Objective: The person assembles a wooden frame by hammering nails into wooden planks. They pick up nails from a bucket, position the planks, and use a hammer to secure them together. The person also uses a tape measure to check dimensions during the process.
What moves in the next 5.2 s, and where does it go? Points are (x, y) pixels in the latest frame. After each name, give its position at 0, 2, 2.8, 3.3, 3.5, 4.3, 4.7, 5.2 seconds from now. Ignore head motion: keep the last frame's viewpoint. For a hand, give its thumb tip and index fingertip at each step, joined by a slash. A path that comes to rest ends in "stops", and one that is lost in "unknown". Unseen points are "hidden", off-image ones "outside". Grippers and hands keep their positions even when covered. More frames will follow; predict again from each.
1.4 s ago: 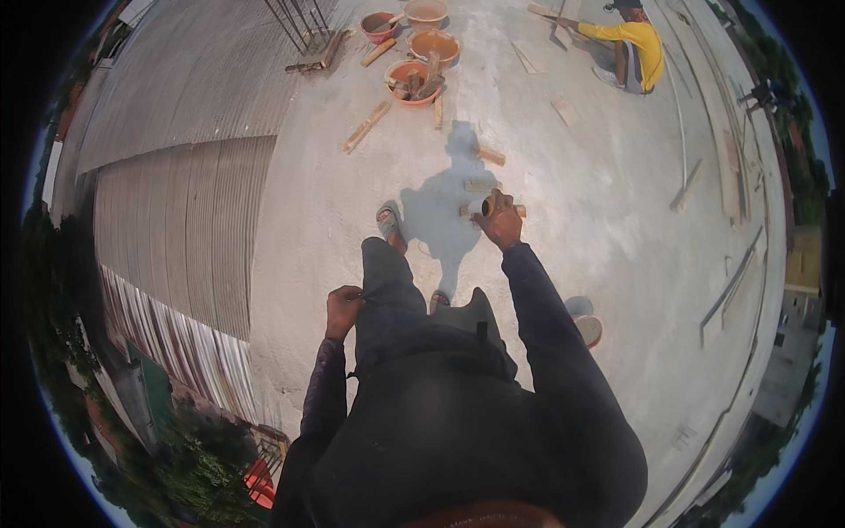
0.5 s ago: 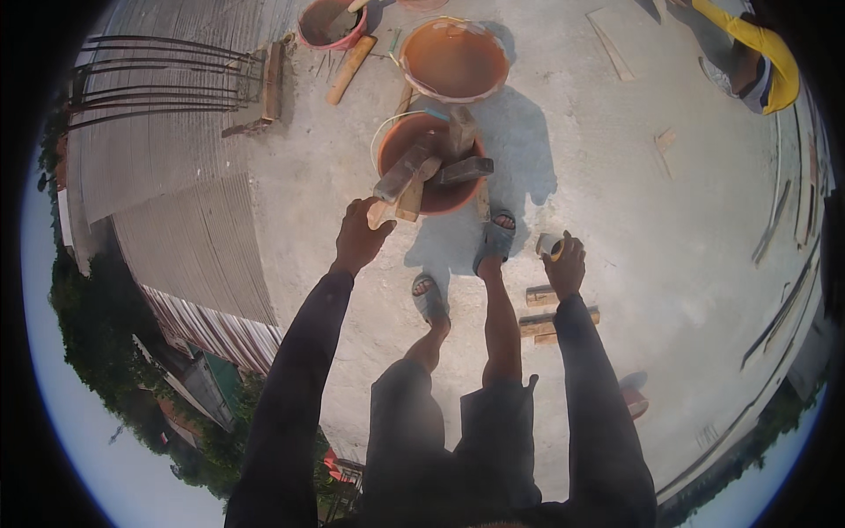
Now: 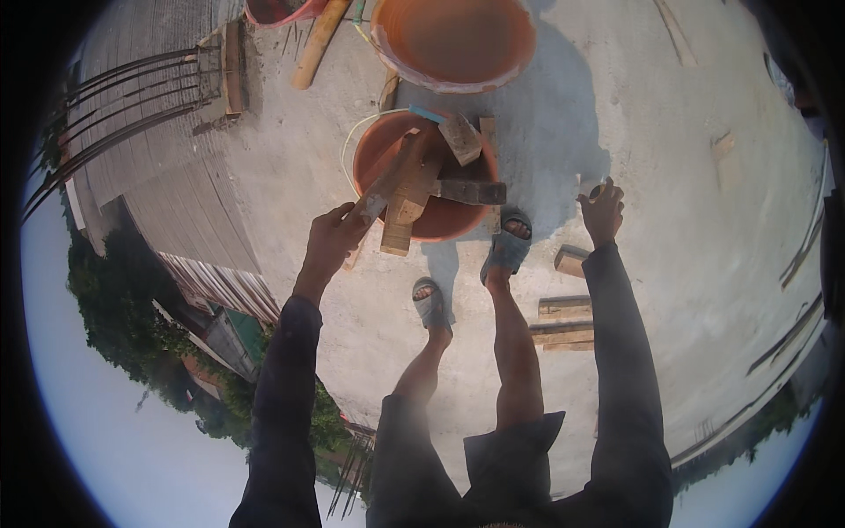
small paper cup: (594, 191) (598, 157) stops
flat reddish-brown plank: (389, 181) (557, 176) (566, 159) (590, 151) (604, 142) (574, 145) (553, 143) (548, 144)
cement-stained wooden beam: (457, 139) (473, 73) (299, 83) (265, 141) (268, 136) (319, 139) stops
left hand: (362, 219)/(359, 216) (462, 125)/(449, 72) (216, 54)/(198, 66) (217, 94)/(237, 61) (222, 78)/(242, 51) (324, 69)/(312, 49) (335, 62)/(330, 51) (335, 67)/(332, 57)
right hand: (582, 196)/(610, 177) (543, 156)/(550, 153) (546, 138)/(555, 144) (590, 139)/(576, 125) (612, 136)/(593, 116) (572, 122)/(570, 116) (546, 117)/(552, 123) (532, 119)/(544, 119)

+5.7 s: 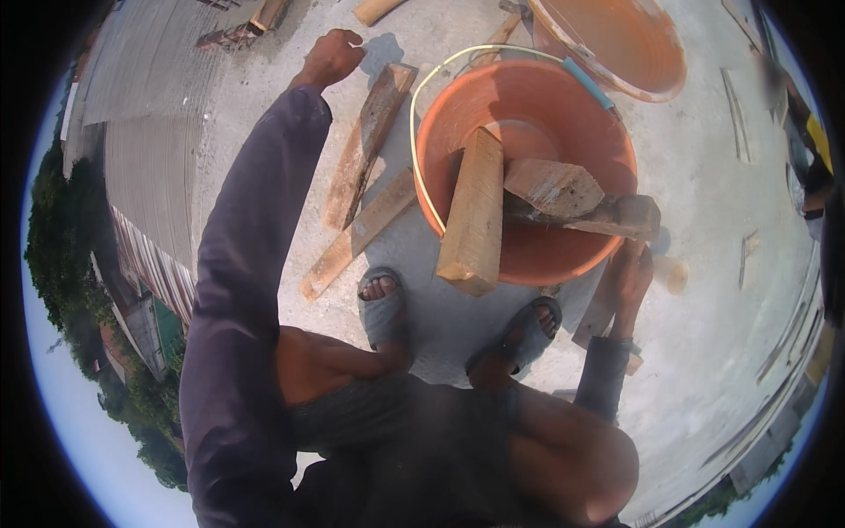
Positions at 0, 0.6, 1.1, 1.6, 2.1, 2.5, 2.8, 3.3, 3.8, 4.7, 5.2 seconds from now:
flat reddish-brown plank: (605, 293) (596, 295) (618, 302) (602, 278) (612, 267) stops
short wooden block: (555, 295) (555, 295) (555, 295) (555, 295) (578, 241) (601, 233) (634, 244) (722, 219) (719, 198) (687, 176) (680, 172)
left hand: (366, 48)/(362, 39) (356, 61)/(353, 56) (345, 61)/(344, 56) (358, 185)/(360, 175) (361, 69)/(360, 66) (382, 18)/(380, 12) (435, 22)/(432, 14) (521, 29)/(520, 25) (499, 26)/(487, 38) (503, 51)/(506, 41) (473, 76)/(475, 57)
right hand: (634, 238)/(627, 238) (635, 225)/(622, 229) (626, 245)/(645, 219) (619, 231)/(638, 231) (537, 264)/(576, 252) (581, 280)/(585, 264) (639, 282)/(635, 275) (709, 221)/(727, 212) (717, 206)/(727, 198) (711, 193)/(717, 181) (711, 174)/(713, 165)

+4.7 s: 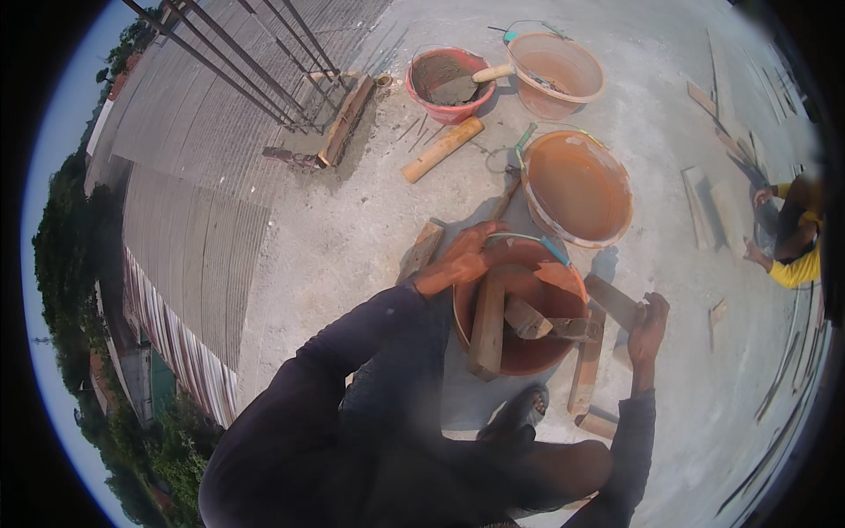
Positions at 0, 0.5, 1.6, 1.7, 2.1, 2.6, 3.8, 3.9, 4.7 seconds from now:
short wooden block: (614, 302) (616, 293) (680, 423) (659, 370) (452, 121) (387, 191) (385, 241) (386, 244) (368, 284)
long pale wooden plank: (577, 489) (577, 489) (577, 489) (577, 489) (577, 489) (569, 489) (683, 357) (678, 351) (477, 289)
left hand: (503, 245)/(506, 232) (486, 261)/(487, 243) (608, 342)/(620, 312) (592, 287)/(598, 258) (391, 53)/(397, 23) (379, 153)/(363, 124) (387, 244)/(366, 203) (385, 249)/(363, 207) (374, 302)/(367, 263)
right hand: (641, 303)/(648, 293) (646, 286)/(650, 279) (651, 399)/(706, 404) (654, 447)/(702, 450) (556, 480)/(555, 495) (546, 489)/(544, 486) (659, 446)/(652, 389) (659, 435)/(638, 379) (524, 350)/(467, 327)

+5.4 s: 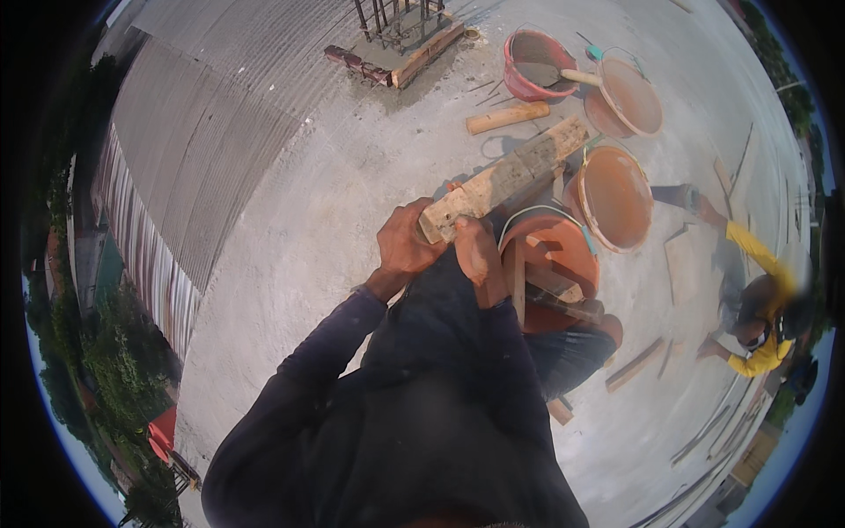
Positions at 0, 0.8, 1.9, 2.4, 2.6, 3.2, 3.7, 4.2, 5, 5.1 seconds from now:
short wooden block: (433, 231) (425, 240) (400, 218) hidden hidden hidden hidden (435, 235) (403, 216) (401, 215)
long pale wooden plank: (504, 178) (475, 184) (440, 141) (536, 40) (532, 4) (519, 10) (547, 66) (507, 151) (442, 140) (442, 140)
pale orange bucket of nails: (625, 98) (625, 98) (625, 98) (625, 98) (625, 98) (626, 100) (659, 112) (707, 270) (646, 451) (625, 459)
left hand: (446, 232)/(430, 201) (450, 247)/(439, 205) (451, 238)/(435, 210) (427, 206)/(424, 213) (426, 209)/(416, 196) (419, 203)/(411, 199) (424, 196)/(416, 191) (424, 174)/(425, 176) (408, 178)/(402, 145) (408, 176)/(403, 143)
right hand: (462, 218)/(458, 185) (463, 225)/(453, 194) (463, 267)/(450, 242) (456, 223)/(459, 204) (571, 144)/(582, 142) (606, 95)/(624, 92) (735, 86)/(727, 91) (765, 235)/(761, 234) (671, 475)/(673, 469) (648, 476)/(652, 470)

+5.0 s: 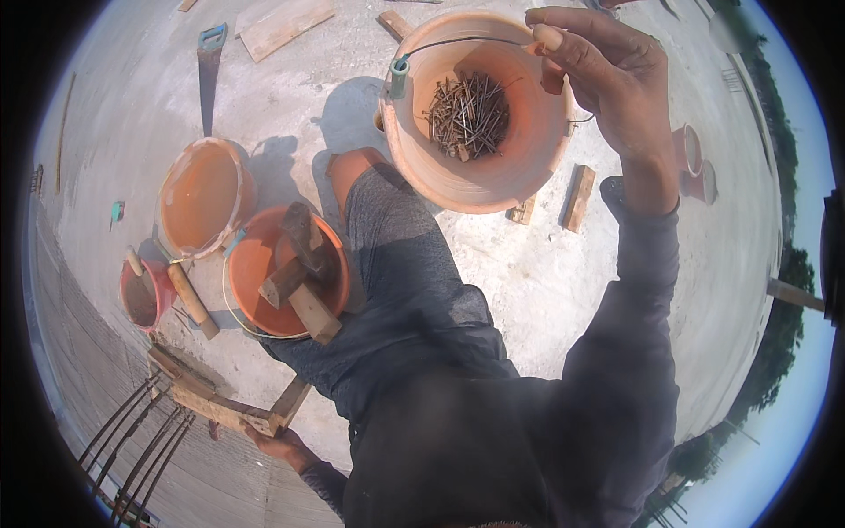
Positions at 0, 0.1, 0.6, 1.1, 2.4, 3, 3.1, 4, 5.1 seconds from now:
pale orange bucket of nails: (477, 112) (504, 141) (497, 234) (490, 223) stops
right hand: (545, 32)/(535, 17) (548, 81)/(541, 62) (529, 185)/(530, 170) (489, 213)/(487, 199) (496, 213)/(490, 200) (479, 224)/(468, 203) (487, 213)/(480, 192) (489, 201)/(484, 184) (468, 223)/(463, 213)

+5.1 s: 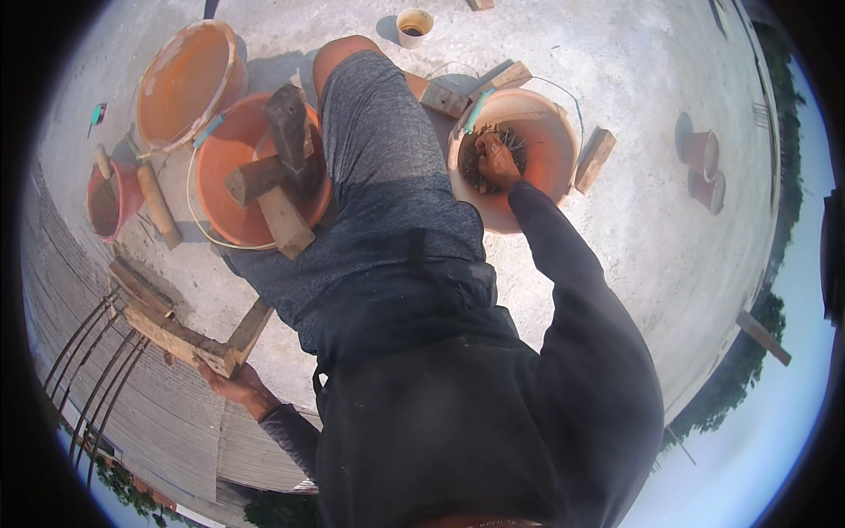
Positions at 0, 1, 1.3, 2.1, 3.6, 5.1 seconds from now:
right hand: (483, 156)/(480, 144) (488, 149)/(487, 141) (476, 158)/(475, 153) (466, 152)/(472, 134) (474, 138)/(487, 127) (489, 132)/(491, 119)

